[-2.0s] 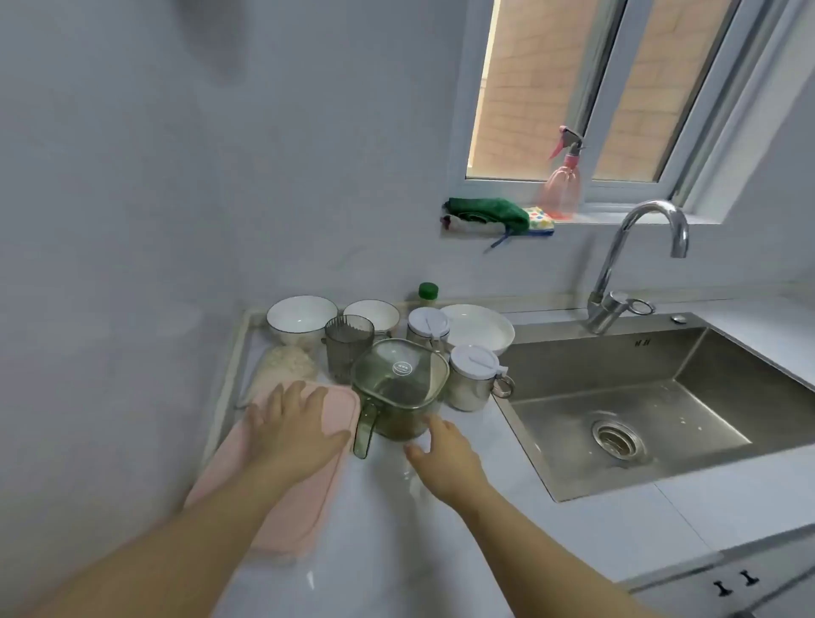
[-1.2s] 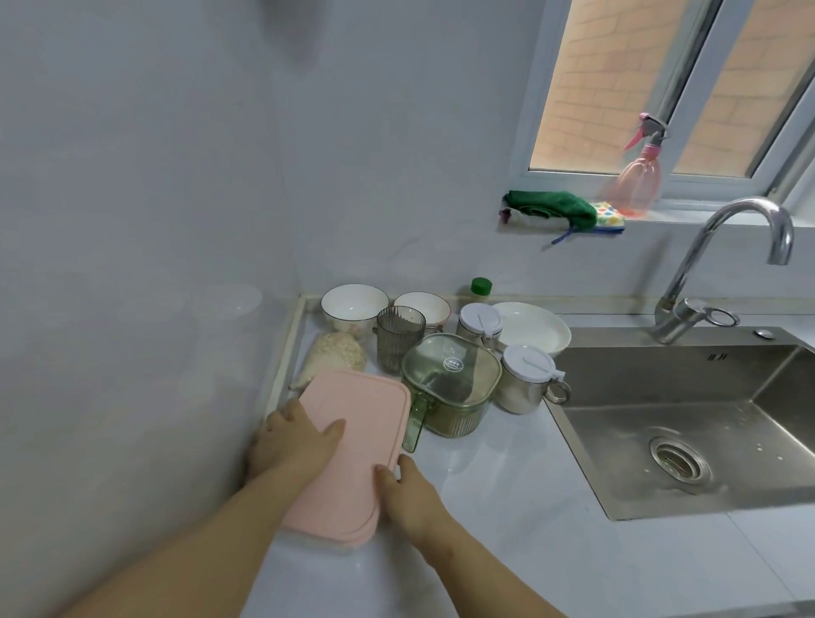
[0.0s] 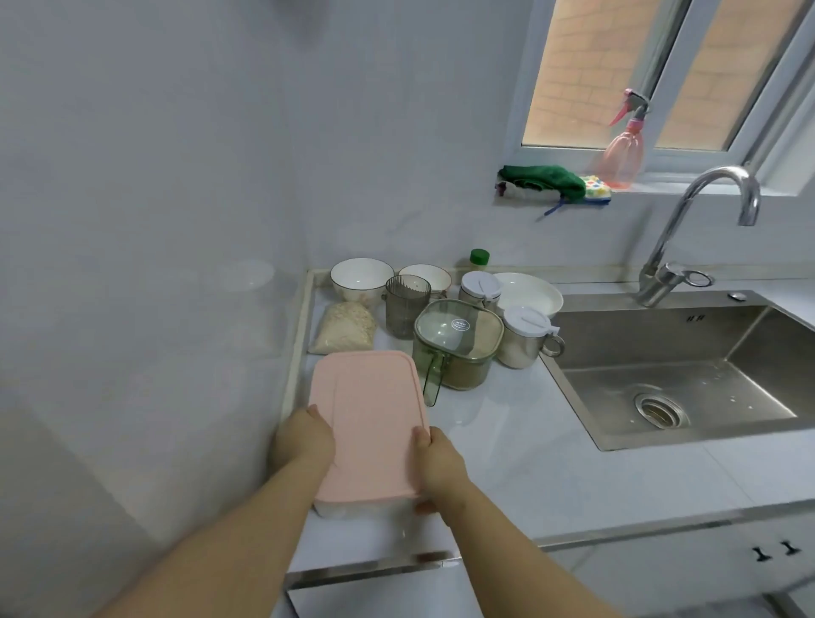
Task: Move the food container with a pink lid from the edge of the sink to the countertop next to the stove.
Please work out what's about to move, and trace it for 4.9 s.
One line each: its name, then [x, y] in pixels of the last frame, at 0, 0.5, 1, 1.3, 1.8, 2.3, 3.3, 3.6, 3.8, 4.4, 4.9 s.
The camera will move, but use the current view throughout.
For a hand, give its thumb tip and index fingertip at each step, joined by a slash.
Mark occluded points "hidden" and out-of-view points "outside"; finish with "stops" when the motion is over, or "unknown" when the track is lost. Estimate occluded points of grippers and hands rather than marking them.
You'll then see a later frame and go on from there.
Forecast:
food container with pink lid: [367, 429] [423, 442] [445, 438] [455, 440] [468, 446] [500, 455] outside outside hidden hidden hidden
left hand: [306, 405]/[301, 422] [364, 441]/[377, 451] [397, 406]/[377, 379] [400, 422]/[383, 402] [414, 413]/[405, 419] [439, 427]/[432, 436] outside outside outside unknown
right hand: [424, 420]/[419, 427] [477, 460]/[484, 468] [520, 449]/[526, 468] [525, 445]/[529, 468] [536, 465]/[535, 460] [572, 487]/[578, 473] outside unknown

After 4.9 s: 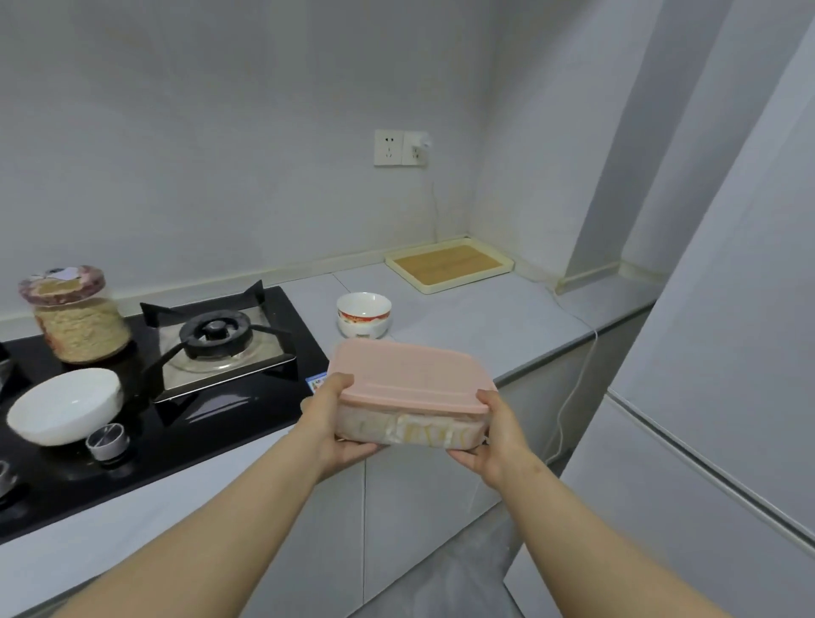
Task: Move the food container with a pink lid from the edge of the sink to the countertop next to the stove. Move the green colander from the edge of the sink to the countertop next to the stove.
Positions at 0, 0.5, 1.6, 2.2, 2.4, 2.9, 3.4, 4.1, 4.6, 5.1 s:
food container with pink lid: [411, 391] [460, 314] [502, 261] [512, 258] [514, 257] [516, 255] [516, 256] [501, 260] [501, 260] hidden
left hand: [358, 381]/[348, 393] [425, 315]/[413, 327] [482, 285]/[474, 292] [493, 279]/[490, 288] [496, 277]/[492, 289] [495, 274]/[492, 285] [496, 274]/[490, 285] [420, 264]/[424, 264] [305, 263]/[311, 261] [187, 382]/[193, 377]
right hand: [473, 395]/[470, 397] [501, 323]/[501, 328] [512, 284]/[522, 278] [524, 281]/[530, 272] [528, 278]/[535, 268] [529, 277]/[536, 270] [524, 276]/[525, 282] [435, 273]/[430, 274] [328, 267]/[321, 269] [213, 368]/[201, 378]

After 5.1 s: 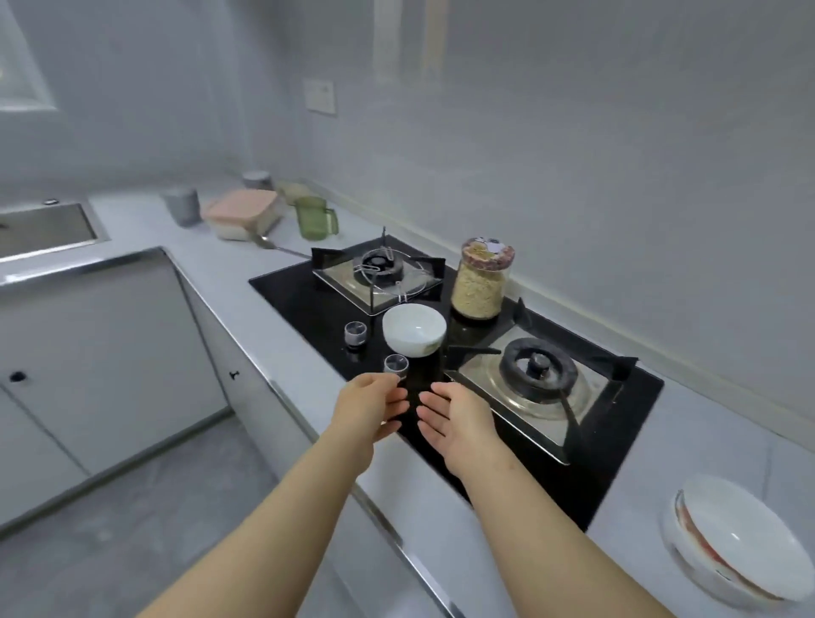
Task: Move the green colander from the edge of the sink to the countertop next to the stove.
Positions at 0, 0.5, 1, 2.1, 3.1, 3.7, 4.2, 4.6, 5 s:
left hand: [397, 378]/[403, 380] outside outside outside outside outside outside outside outside
right hand: [432, 388]/[425, 386] [29, 384]/[8, 384] outside outside outside outside outside outside outside

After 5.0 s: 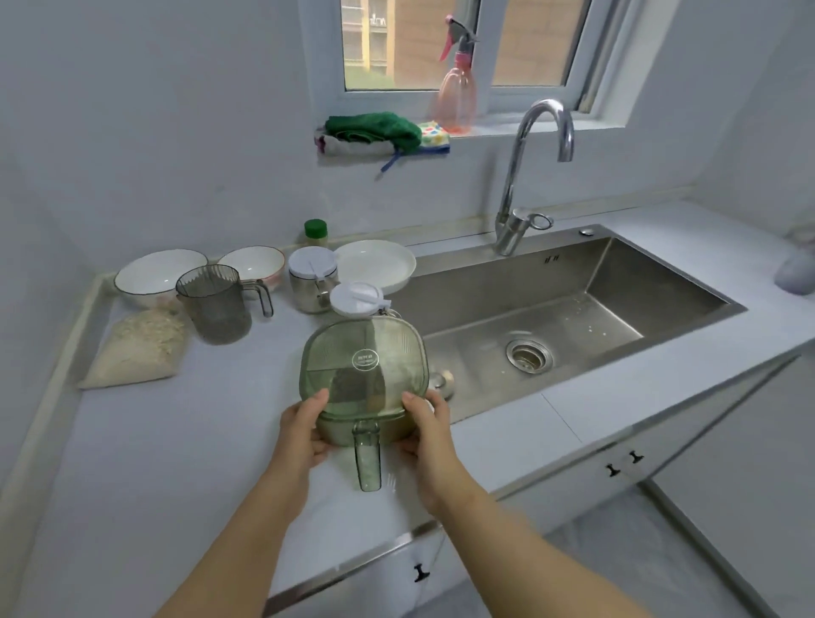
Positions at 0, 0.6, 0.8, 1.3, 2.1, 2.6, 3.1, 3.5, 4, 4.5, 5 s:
green translucent container with handle: [364, 377] outside outside outside hidden hidden hidden hidden hidden hidden hidden
left hand: [335, 390]/[340, 398] outside outside outside unknown
right hand: [397, 398]/[405, 386] outside outside unknown

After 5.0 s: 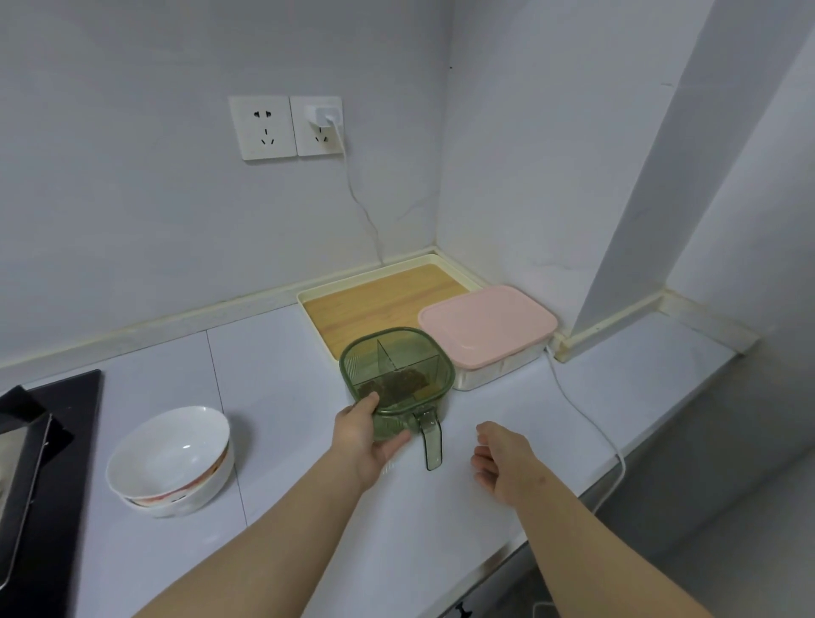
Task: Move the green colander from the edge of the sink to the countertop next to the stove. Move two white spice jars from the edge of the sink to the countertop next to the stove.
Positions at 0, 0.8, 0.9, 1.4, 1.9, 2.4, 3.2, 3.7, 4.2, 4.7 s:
left hand: [380, 395]/[381, 399] [381, 378]/[382, 384] [381, 379]/[382, 388] [333, 443]/[339, 443] [263, 523]/[269, 527] outside unknown
right hand: [474, 434]/[478, 443] [468, 428]/[475, 438] [468, 430]/[474, 439] [436, 458]/[432, 460] [336, 524]/[326, 528] outside unknown

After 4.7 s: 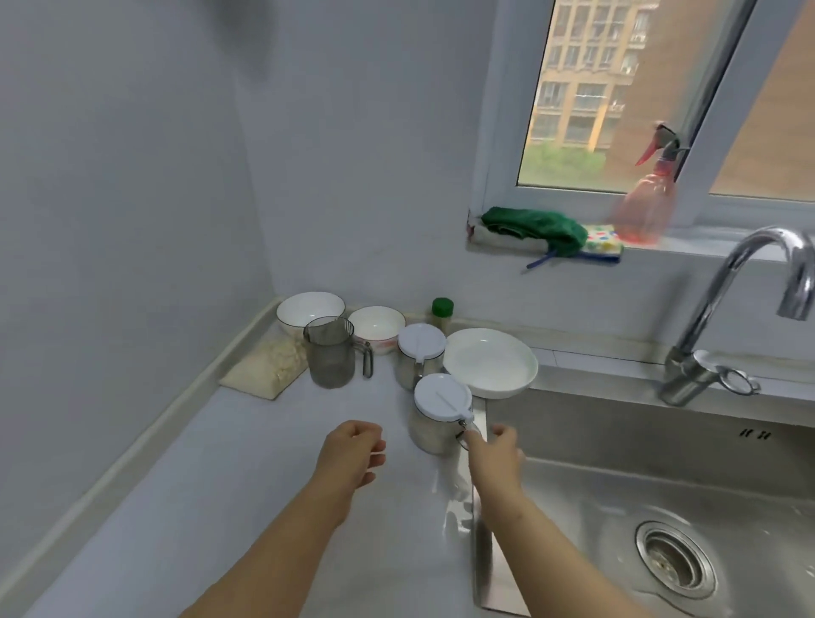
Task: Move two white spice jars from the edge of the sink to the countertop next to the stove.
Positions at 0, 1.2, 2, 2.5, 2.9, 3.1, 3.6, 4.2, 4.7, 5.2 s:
spice jar with white lid: [441, 413] [438, 406] [437, 407] [435, 427] [500, 479] [619, 564] hidden hidden hidden hidden
spice jar with white lid: [420, 354] [415, 361] [376, 400] [371, 413] [431, 441] [524, 500] hidden hidden hidden hidden
left hand: [376, 428]/[383, 430] [405, 361]/[404, 381] [366, 388]/[361, 417] [361, 404]/[351, 433] [421, 426]/[405, 464] [526, 489]/[505, 531] unknown
right hand: [470, 431]/[481, 428] [454, 408]/[454, 424] [443, 399]/[443, 430] [443, 422]/[439, 453] [513, 473]/[497, 511] [661, 593]/outside unknown

